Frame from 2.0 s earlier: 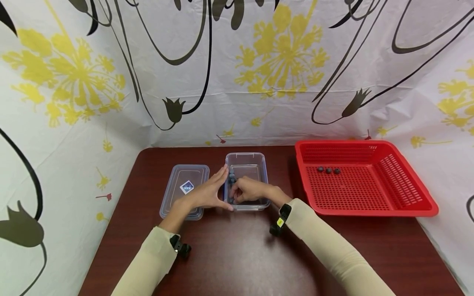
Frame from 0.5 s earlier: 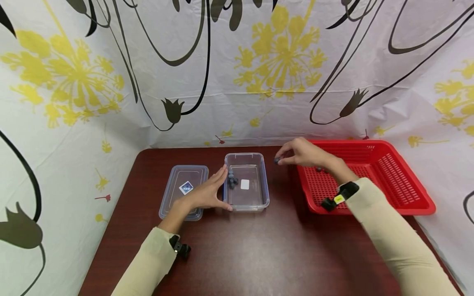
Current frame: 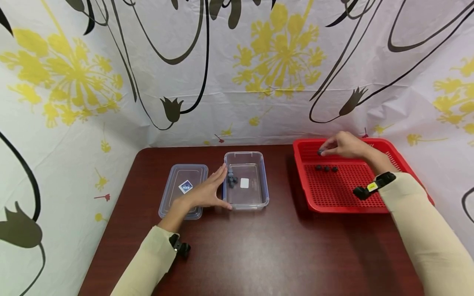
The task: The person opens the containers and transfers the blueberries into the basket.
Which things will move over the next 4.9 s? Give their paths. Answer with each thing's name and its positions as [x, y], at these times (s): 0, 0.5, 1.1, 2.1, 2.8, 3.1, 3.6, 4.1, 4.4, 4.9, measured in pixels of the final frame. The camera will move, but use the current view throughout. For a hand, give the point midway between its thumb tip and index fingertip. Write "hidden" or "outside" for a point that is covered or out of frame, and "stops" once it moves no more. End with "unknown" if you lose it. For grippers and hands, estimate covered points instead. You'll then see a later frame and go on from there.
blueberry: [319, 153] [341, 164] stops
blueberry: hidden hidden hidden hidden hidden hidden hidden [244, 186] [261, 172] [304, 151]
right hand: [325, 155] [348, 164] [347, 162] [271, 167] [241, 196] [239, 200] [237, 202] [250, 187] [267, 175] [310, 154]

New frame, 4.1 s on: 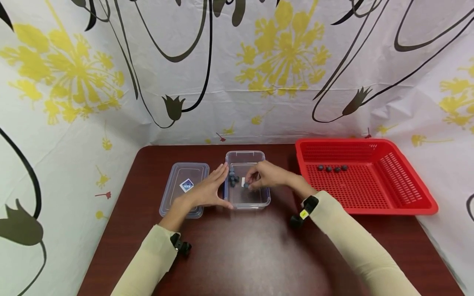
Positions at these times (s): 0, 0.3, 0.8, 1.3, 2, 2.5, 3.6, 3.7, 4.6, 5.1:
blueberry: [246, 186] [263, 172] [307, 151] [332, 157] [336, 164] stops
blueberry: [237, 179] [237, 179] [237, 179] [237, 179] [237, 179] [237, 179] [237, 179] [237, 179] [237, 179] [245, 171]
right hand: [252, 187] [269, 175] [313, 154] [337, 158] [343, 164] [325, 154] [245, 174] [244, 177] [242, 179] [250, 171]

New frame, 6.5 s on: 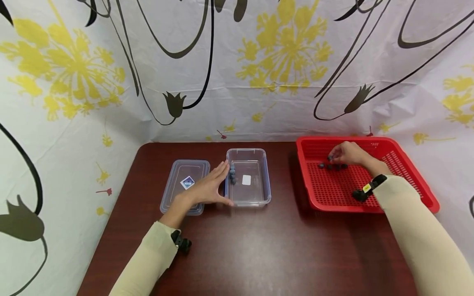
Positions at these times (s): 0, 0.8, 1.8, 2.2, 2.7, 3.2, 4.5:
blueberry: [233, 181] [233, 181] [233, 181] [233, 181] [233, 181] [236, 181] [324, 149]
right hand: [335, 160] [333, 155] [259, 165] [243, 178] [240, 183] [239, 183] [329, 153]

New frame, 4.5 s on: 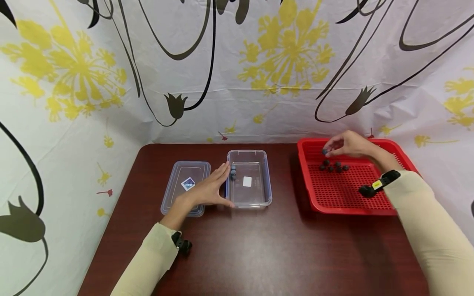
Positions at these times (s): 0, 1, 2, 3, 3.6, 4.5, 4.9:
blueberry: [325, 151] [334, 170] hidden [334, 173] stops
blueberry: [233, 178] [233, 178] [233, 178] [233, 178] [234, 178] [252, 168] [285, 156]
right hand: [330, 155] [341, 170] [281, 157] [242, 178] [239, 180] [258, 169] [290, 159]

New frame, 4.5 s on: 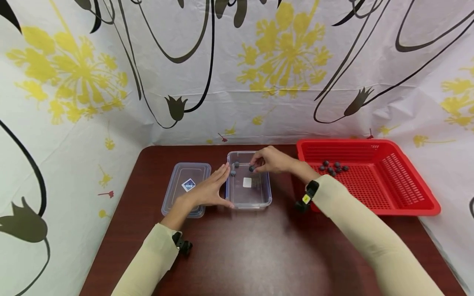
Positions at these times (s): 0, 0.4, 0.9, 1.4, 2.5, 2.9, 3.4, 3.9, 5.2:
blueberry: [251, 169] [284, 157] [322, 155] [335, 162] [328, 163] stops
blueberry: [233, 173] [233, 173] [233, 173] [233, 173] [233, 173] [233, 173] [233, 173] [233, 173] [240, 166]
right hand: [257, 170] [289, 160] [328, 157] [340, 164] [319, 152] [283, 153] [253, 164] [242, 171] [245, 166]

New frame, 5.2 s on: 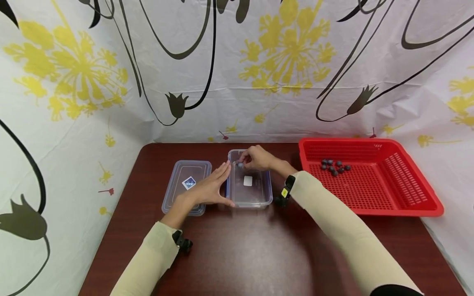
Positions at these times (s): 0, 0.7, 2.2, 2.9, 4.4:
blueberry: [241, 164] [289, 148] [334, 164] stops
right hand: [246, 164] [293, 149] [338, 160] [288, 152] [244, 164]

